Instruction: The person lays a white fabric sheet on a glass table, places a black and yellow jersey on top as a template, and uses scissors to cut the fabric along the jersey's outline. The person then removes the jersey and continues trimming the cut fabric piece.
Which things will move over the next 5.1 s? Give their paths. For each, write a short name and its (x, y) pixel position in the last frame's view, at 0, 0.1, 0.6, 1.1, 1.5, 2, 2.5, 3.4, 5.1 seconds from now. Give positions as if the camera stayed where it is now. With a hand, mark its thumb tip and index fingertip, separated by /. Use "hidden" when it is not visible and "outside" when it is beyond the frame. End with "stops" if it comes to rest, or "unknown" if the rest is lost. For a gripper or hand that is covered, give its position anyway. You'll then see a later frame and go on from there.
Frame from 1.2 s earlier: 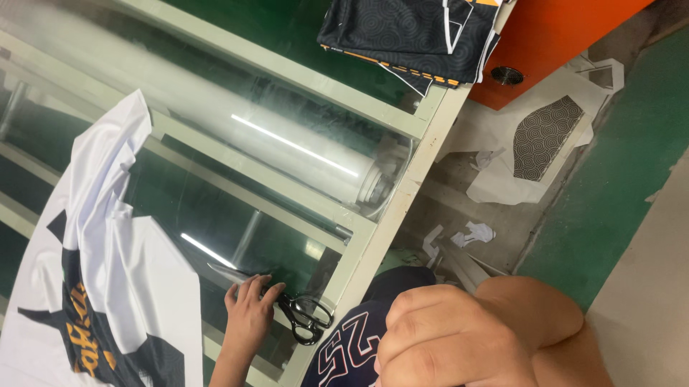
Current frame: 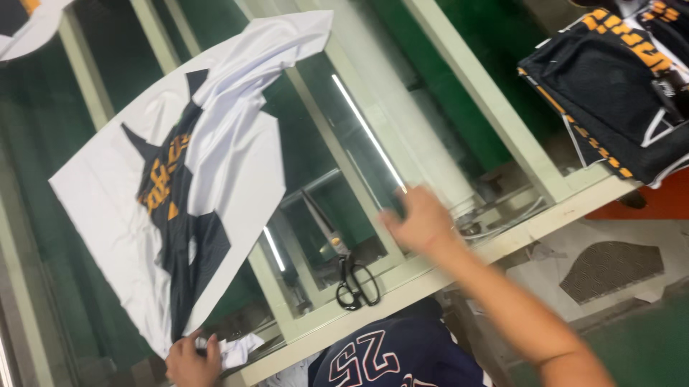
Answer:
black-handled scissors: (342, 256) (342, 256) (457, 224) (502, 228) stops
white fabric sheet with black and yellow jersey print: (178, 183) (162, 193) outside outside outside (113, 295) (130, 292) (188, 261) outside
left hand: (212, 333)/(194, 327) (210, 330)/(191, 324) (214, 329)/(210, 327) (179, 304)/(164, 285) (144, 316)/(145, 310) (211, 302)/(210, 282) (224, 304)/(222, 295) outside outside
right hand: (393, 210)/(413, 186) (340, 256)/(359, 217) (451, 202)/(467, 183) (282, 307)/(286, 269) (296, 295)/(290, 290) (336, 280)/(337, 264) (326, 229)/(334, 213) (321, 350)/(319, 327) (438, 147)/(446, 156)

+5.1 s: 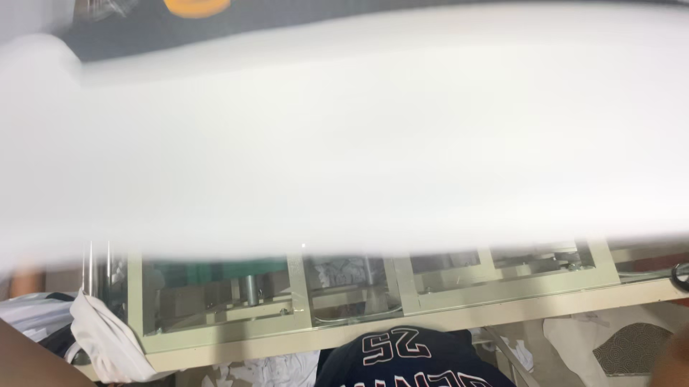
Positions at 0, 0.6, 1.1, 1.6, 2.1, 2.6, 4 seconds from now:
white fabric sheet with black and yellow jersey print: (344, 118) (352, 128) (368, 176) (372, 189) (371, 172) hidden (375, 180)
left hand: (21, 224)/outside (184, 248)/(174, 226) (175, 314)/(184, 300) (137, 284)/(140, 284) (161, 151)/(161, 157) (163, 140)/(151, 134) (185, 274)/(166, 269)
right hand: (619, 183)/(614, 194) (552, 222)/(548, 228) (609, 276)/(596, 286) (641, 210)/(625, 221) (585, 99)/(577, 106) unknown

